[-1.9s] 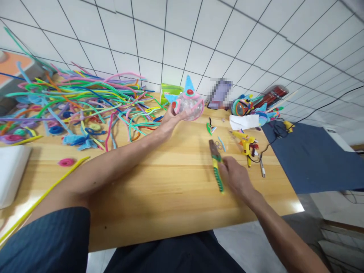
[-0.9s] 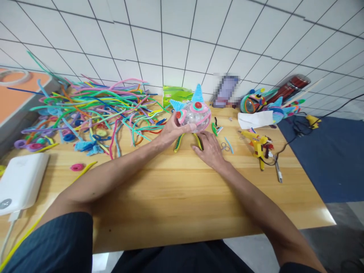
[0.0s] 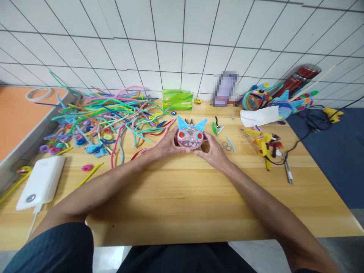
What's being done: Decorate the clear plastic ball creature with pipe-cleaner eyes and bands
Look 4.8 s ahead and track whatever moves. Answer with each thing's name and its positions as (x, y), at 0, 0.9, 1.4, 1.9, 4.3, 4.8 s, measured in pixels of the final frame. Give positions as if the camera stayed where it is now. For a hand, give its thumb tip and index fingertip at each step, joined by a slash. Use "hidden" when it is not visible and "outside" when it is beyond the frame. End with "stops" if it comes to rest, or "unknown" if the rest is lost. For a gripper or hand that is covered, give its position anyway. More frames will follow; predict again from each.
left hand: (192, 152)/(189, 128) (193, 151)/(189, 129) (194, 150)/(190, 129) (193, 151)/(188, 130) outside outside

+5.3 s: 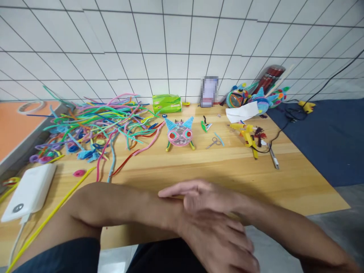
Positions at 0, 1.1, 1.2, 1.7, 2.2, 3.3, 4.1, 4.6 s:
short light blue pipe cleaner: (220, 139) (215, 140) (203, 155) (188, 167) (191, 164) (193, 162) (195, 156) (191, 157)
left hand: (248, 263)/(241, 250) (192, 177)/(191, 176) (192, 172)/(189, 163) (192, 170)/(194, 167) (189, 165)/(192, 169) (189, 164)/(193, 165) (186, 158)/(190, 165) (185, 154)/(189, 162)
right hand: (176, 201)/(161, 194) (219, 141)/(219, 143) (209, 151)/(209, 153) (191, 163)/(192, 167) (193, 162)/(192, 164) (194, 159)/(193, 162) (196, 156)/(196, 157) (196, 157)/(195, 159)

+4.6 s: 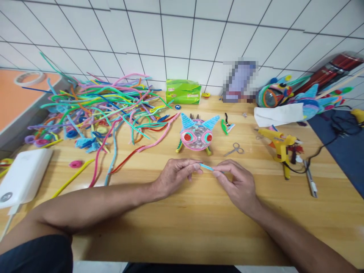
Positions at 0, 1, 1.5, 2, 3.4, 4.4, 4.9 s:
short light blue pipe cleaner: (207, 167) (210, 168) (235, 149) (220, 151) (203, 177) (204, 181) (249, 142)
left hand: (202, 165)/(203, 173) (201, 169)/(203, 175) (205, 174)/(205, 178) (213, 207)/(214, 206) (188, 186)/(192, 184) unknown
right hand: (215, 169)/(213, 172) (215, 167)/(214, 171) (241, 148)/(239, 149) (225, 157)/(222, 155) (180, 224)/(182, 228) (212, 178)/(210, 181) (244, 144)/(247, 138)

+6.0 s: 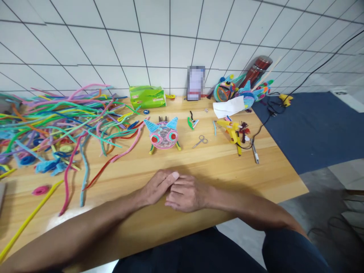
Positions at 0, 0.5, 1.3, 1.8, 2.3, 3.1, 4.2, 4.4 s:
left hand: (179, 172)/(169, 187) (182, 174)/(176, 189) (173, 168)/(179, 178) (157, 158)/(172, 169) (90, 91)/(95, 103) (104, 115)/(110, 119) (112, 124)/(117, 122) (106, 118)/(112, 117)
right hand: (163, 204)/(173, 200) (166, 211)/(180, 202) (171, 193)/(177, 200) (171, 190)/(176, 197) (173, 188)/(174, 198) (172, 184)/(175, 193) stops

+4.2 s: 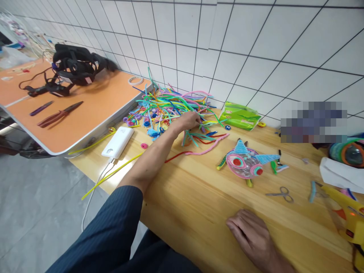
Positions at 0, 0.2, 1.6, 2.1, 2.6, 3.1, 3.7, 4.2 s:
long mint green pipe cleaner: hidden hidden hidden (192, 114) (192, 98) (200, 90) (206, 81) (216, 106)
left hand: (197, 124)/(199, 124) (197, 118)/(199, 119) (191, 130)/(193, 129) (188, 119)/(182, 118) (196, 109)/(187, 109) (192, 93)/(183, 101) (193, 95)/(189, 98) (201, 102)/(198, 105)

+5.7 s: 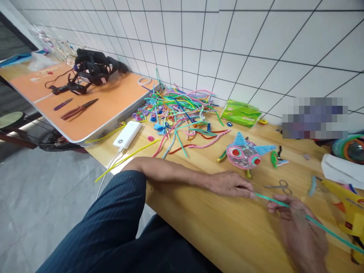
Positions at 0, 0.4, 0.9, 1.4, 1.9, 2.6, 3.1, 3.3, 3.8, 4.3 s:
long mint green pipe cleaner: (304, 215) (312, 221) (304, 244) (271, 219) (277, 223) (296, 192) (275, 162) (271, 157) (269, 155) (272, 157)
left hand: (258, 206)/(249, 200) (245, 198)/(241, 201) (245, 190)/(239, 195) (244, 193)/(239, 196) (248, 191)/(243, 194) (245, 164)/(235, 132) (250, 169)/(247, 144) (248, 170)/(246, 143) (230, 145)/(240, 140) (234, 147)/(242, 143)
right hand: (292, 201)/(275, 198) (294, 202)/(278, 203) (274, 214)/(252, 220) (256, 204)/(255, 190) (260, 198)/(256, 196) (284, 164)/(285, 165) (262, 149)/(258, 152) (256, 147)/(253, 150) (253, 146)/(250, 149) (255, 148)/(250, 145)

